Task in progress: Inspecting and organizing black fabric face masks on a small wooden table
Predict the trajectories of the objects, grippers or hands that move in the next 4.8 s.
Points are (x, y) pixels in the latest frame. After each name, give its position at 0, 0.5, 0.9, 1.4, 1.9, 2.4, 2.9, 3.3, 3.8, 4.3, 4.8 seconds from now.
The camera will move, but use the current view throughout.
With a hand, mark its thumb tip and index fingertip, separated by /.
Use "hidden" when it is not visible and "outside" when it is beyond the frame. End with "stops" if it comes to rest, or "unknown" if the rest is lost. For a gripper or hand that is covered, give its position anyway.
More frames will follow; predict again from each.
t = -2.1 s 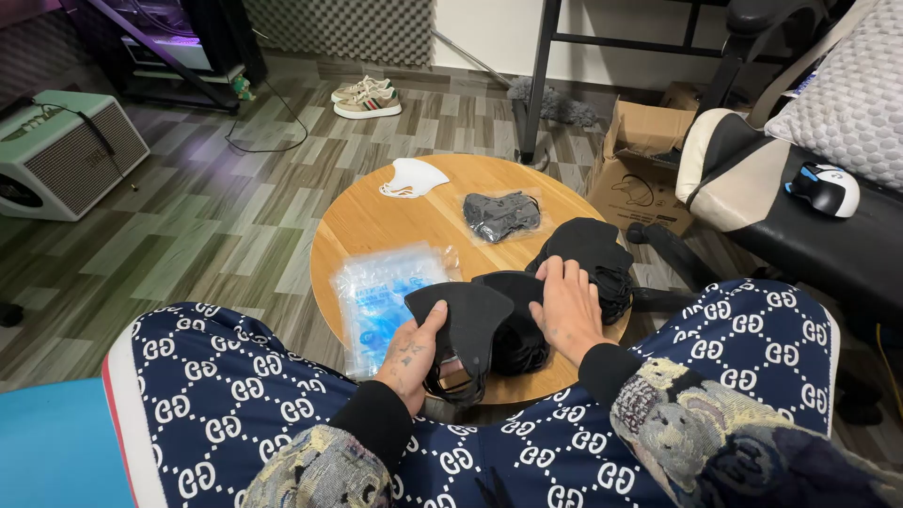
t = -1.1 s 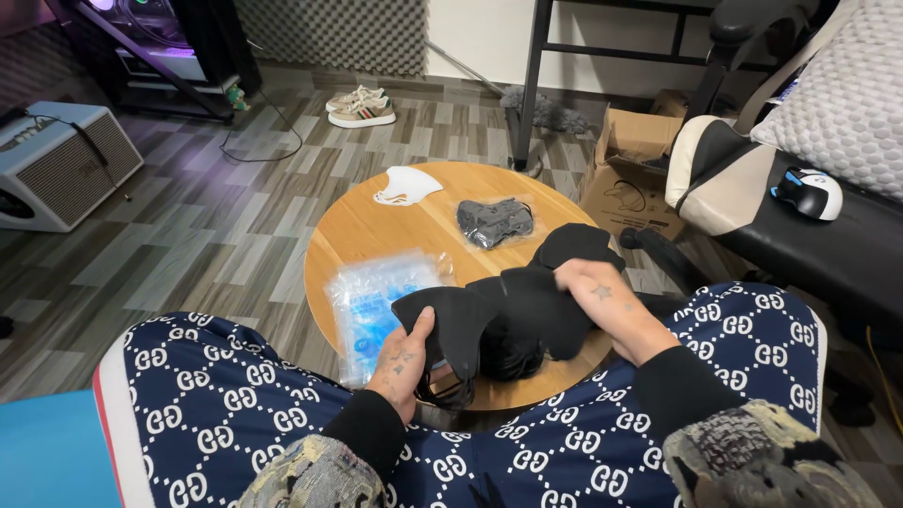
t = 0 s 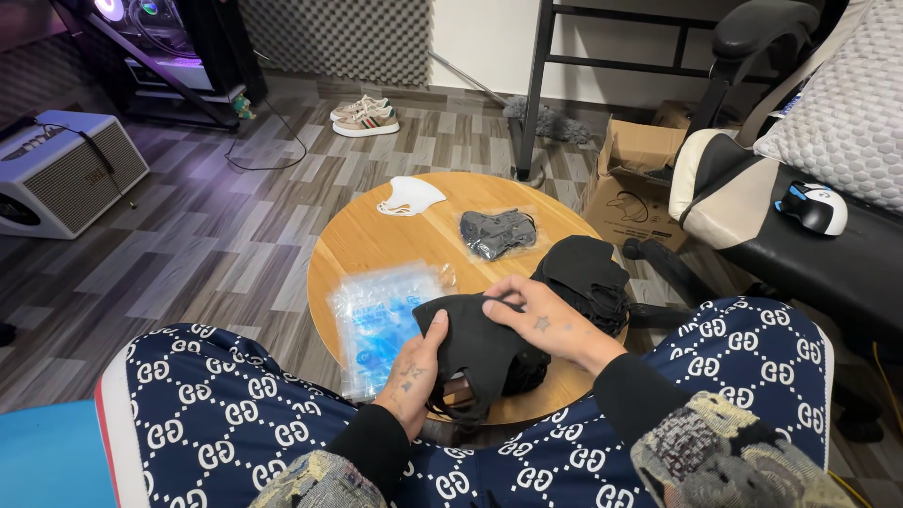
stack of black fabric masks: (463, 346) (477, 341) (477, 346) (472, 346) (451, 339) (451, 338) (444, 336) (449, 350) (456, 347) (474, 345) (478, 345)
black fabric mask: hidden hidden hidden hidden (510, 318) (515, 319) (538, 299) (469, 337) (471, 335) hidden hidden
left hand: (443, 309)/(480, 330) (425, 294)/(448, 284) (429, 295)/(453, 280) (468, 329)/(478, 339) (439, 326)/(449, 330) (438, 325)/(449, 328) (438, 319)/(431, 326) (456, 316)/(448, 320) (462, 309)/(469, 329) (452, 309)/(477, 330) (429, 296)/(448, 288)
right hand: (485, 305)/(484, 301) (491, 299)/(485, 331) (485, 306)/(474, 332) (482, 303)/(483, 323) (521, 330)/(528, 299) (537, 317)/(547, 305) (567, 283)/(564, 282) (487, 305)/(484, 315) (488, 304)/(495, 301) (487, 295)/(486, 318) (488, 298)/(466, 321)

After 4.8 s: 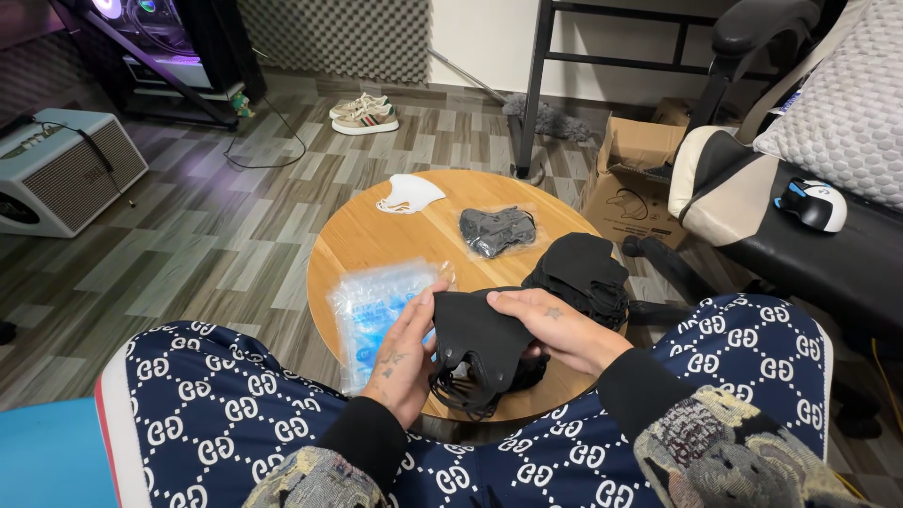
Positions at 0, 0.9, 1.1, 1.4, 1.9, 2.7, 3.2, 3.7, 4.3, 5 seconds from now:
stack of black fabric masks: (478, 341) (449, 339) (448, 337) (449, 337) (447, 336) (452, 347) (463, 346) (479, 338) (474, 340) (449, 337)
black fabric mask: hidden (510, 314) (510, 314) (513, 314) (539, 310) (469, 336) (475, 331) hidden hidden hidden
left hand: (429, 293)/(448, 284) (443, 317)/(427, 329) (444, 315)/(428, 325) (446, 317)/(431, 324) (443, 313)/(422, 323) (452, 312)/(436, 317) (438, 278)/(457, 306) (446, 278)/(443, 292) (425, 286)/(447, 282) (437, 323)/(445, 325)
right hand: (488, 294)/(466, 317) (526, 303)/(528, 293) (530, 328)/(543, 298) (531, 339)/(547, 302) (567, 284)/(570, 283) (492, 310)/(487, 307) (499, 301)/(504, 298) (501, 298)/(492, 310) (496, 299)/(480, 319) (530, 320)/(535, 303)

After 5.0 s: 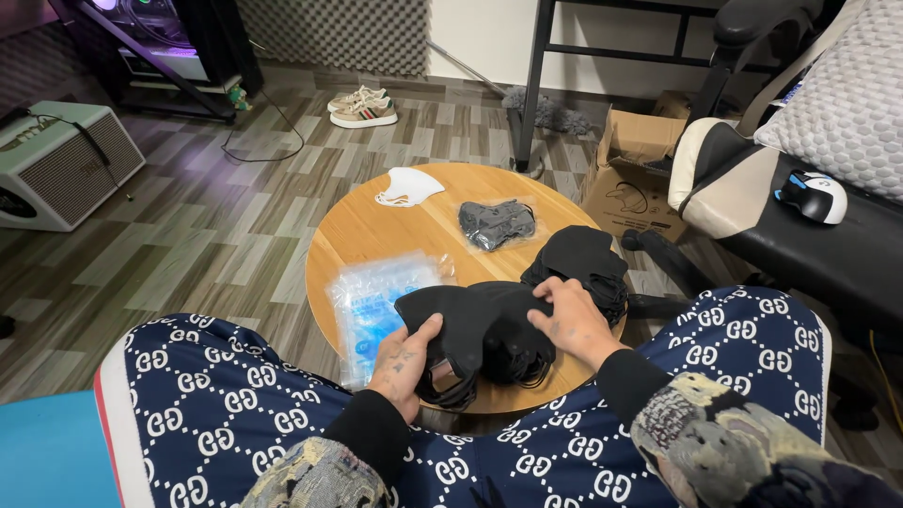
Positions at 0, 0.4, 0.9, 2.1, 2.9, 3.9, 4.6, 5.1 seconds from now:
stack of black fabric masks: (450, 330) (452, 330) (450, 329) (454, 339) (472, 332) (469, 337) (443, 329) (445, 328)
black fabric mask: (512, 308) (512, 308) (520, 309) (470, 324) hidden hidden hidden hidden
left hand: (438, 316)/(446, 318) (449, 307)/(431, 315) (449, 307)/(430, 315) (466, 300)/(467, 310) (405, 276)/(429, 270) (471, 312)/(474, 324) (440, 307)/(422, 313) (441, 307)/(424, 312)
right hand: (531, 314)/(536, 296) (534, 330)/(548, 288) (534, 331)/(550, 292) (499, 298)/(504, 294) (499, 291)/(486, 304) (486, 297)/(478, 305) (527, 331)/(540, 293) (531, 323)/(548, 300)

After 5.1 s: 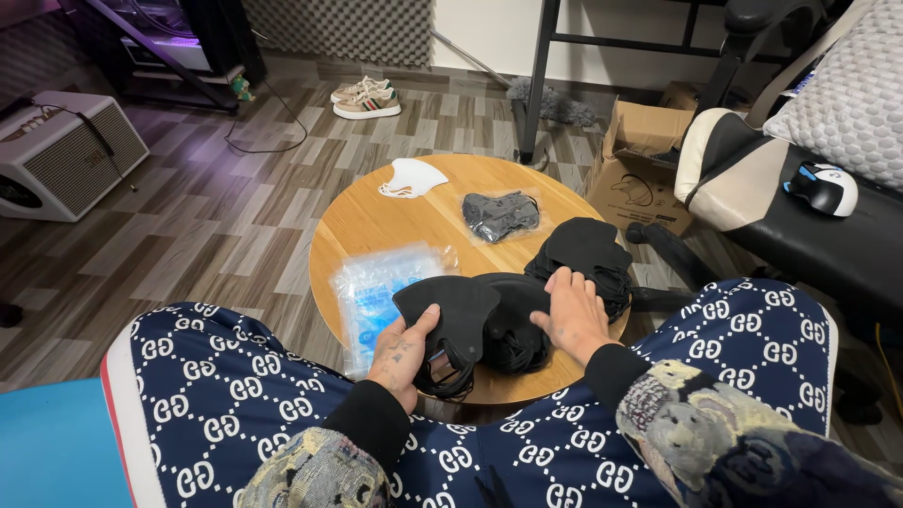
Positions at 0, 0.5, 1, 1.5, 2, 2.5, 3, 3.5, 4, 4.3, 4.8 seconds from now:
stack of black fabric masks: (447, 320) (442, 319) (453, 333) (466, 331) (483, 326) (479, 329) (465, 331) (450, 321) (449, 321) (446, 319) (437, 314)
black fabric mask: (516, 301) (555, 295) (467, 319) (476, 320) hidden hidden hidden hidden hidden hidden hidden
black fabric mask: hidden hidden hidden hidden hidden hidden hidden (509, 299) (514, 301) (523, 290) (510, 322)
left hand: (444, 299)/(426, 304) (441, 298)/(426, 300) (456, 303)/(452, 305) (459, 263)/(457, 294) (429, 271)/(445, 261) (424, 275)/(449, 270) (468, 306)/(456, 317) (447, 298)/(427, 307) stops
right hand: (534, 316)/(551, 293) (577, 275)/(582, 275) (497, 288)/(499, 286) (506, 293)/(509, 288) (499, 282)/(482, 302) (494, 285)/(481, 306) (489, 289)/(487, 302) (525, 321)/(536, 281) (537, 300)/(549, 287) (546, 284)/(551, 271) (533, 291)/(526, 277)

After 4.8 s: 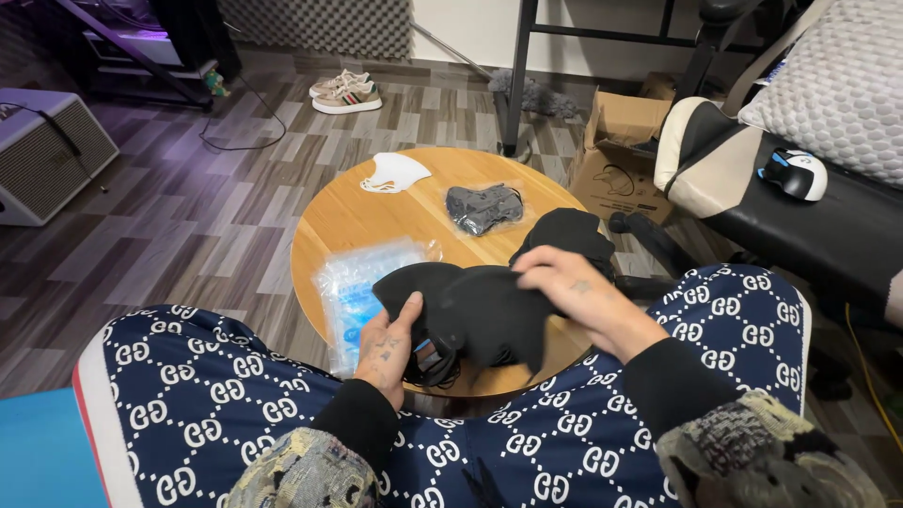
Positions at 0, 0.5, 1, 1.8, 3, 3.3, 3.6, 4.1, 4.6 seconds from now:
stack of black fabric masks: (420, 308) (440, 321) (450, 322) (469, 316) (499, 289) (498, 286) (498, 276) (516, 233) (498, 250)
clear plastic bag: hidden hidden hidden hidden (383, 303) (381, 282) (390, 268) (420, 288) (415, 308)
black fabric mask: (494, 313) (457, 308) (459, 309) hidden hidden hidden hidden hidden hidden
left hand: (425, 288)/(414, 297) (446, 287)/(448, 295) (423, 248)/(435, 281) (416, 269)/(435, 257) (333, 307)/(302, 289) (346, 264)/(333, 264) (380, 246)/(359, 235) (430, 265)/(423, 264) (448, 282)/(440, 278)
right hand: (516, 282)/(509, 268) (490, 284)/(493, 280) (483, 277)/(488, 273) (487, 270)/(475, 288) (505, 267)/(516, 281) (506, 262)/(519, 274) (504, 254)/(501, 258) (519, 208)/(519, 215) (506, 238)/(499, 230)

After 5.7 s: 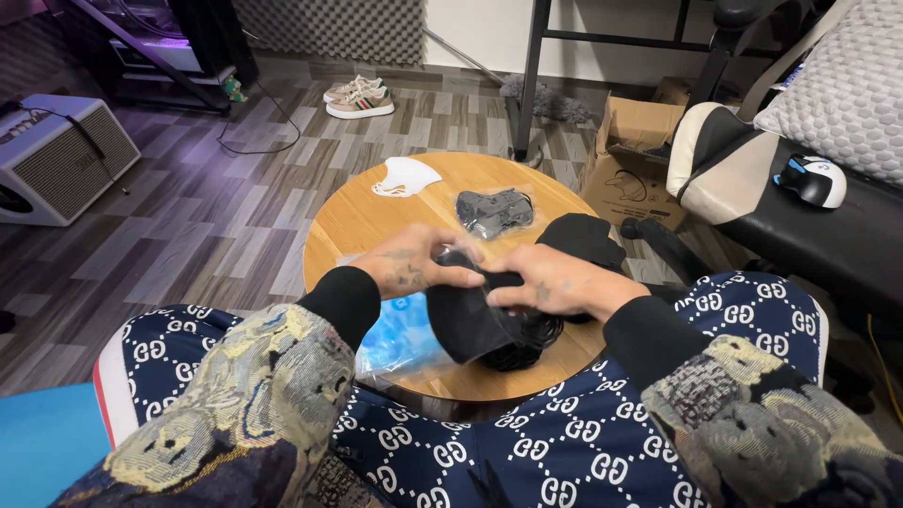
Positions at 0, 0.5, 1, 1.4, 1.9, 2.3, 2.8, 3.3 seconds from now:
stack of black fabric masks: (477, 308) (487, 287) (469, 288) (464, 302) (415, 275) (431, 284) (425, 267) (538, 235)
clear plastic bag: (440, 308) (458, 283) (469, 288) (467, 303) (419, 275) (435, 287) (425, 264) (535, 230)
left hand: (487, 272)/(482, 255) (438, 235)/(398, 212) (471, 281)/(459, 275) (472, 291)/(460, 295) (414, 260)/(398, 266) (437, 270)/(424, 275) (424, 250)/(417, 259) (511, 245)/(489, 256)
right hand: (489, 301)/(489, 299) (504, 292)/(510, 297) (484, 294)/(483, 295) (478, 290)/(476, 294) (540, 254)/(535, 256) (480, 274)/(474, 282) (545, 249)/(551, 255) (577, 256)/(574, 262)

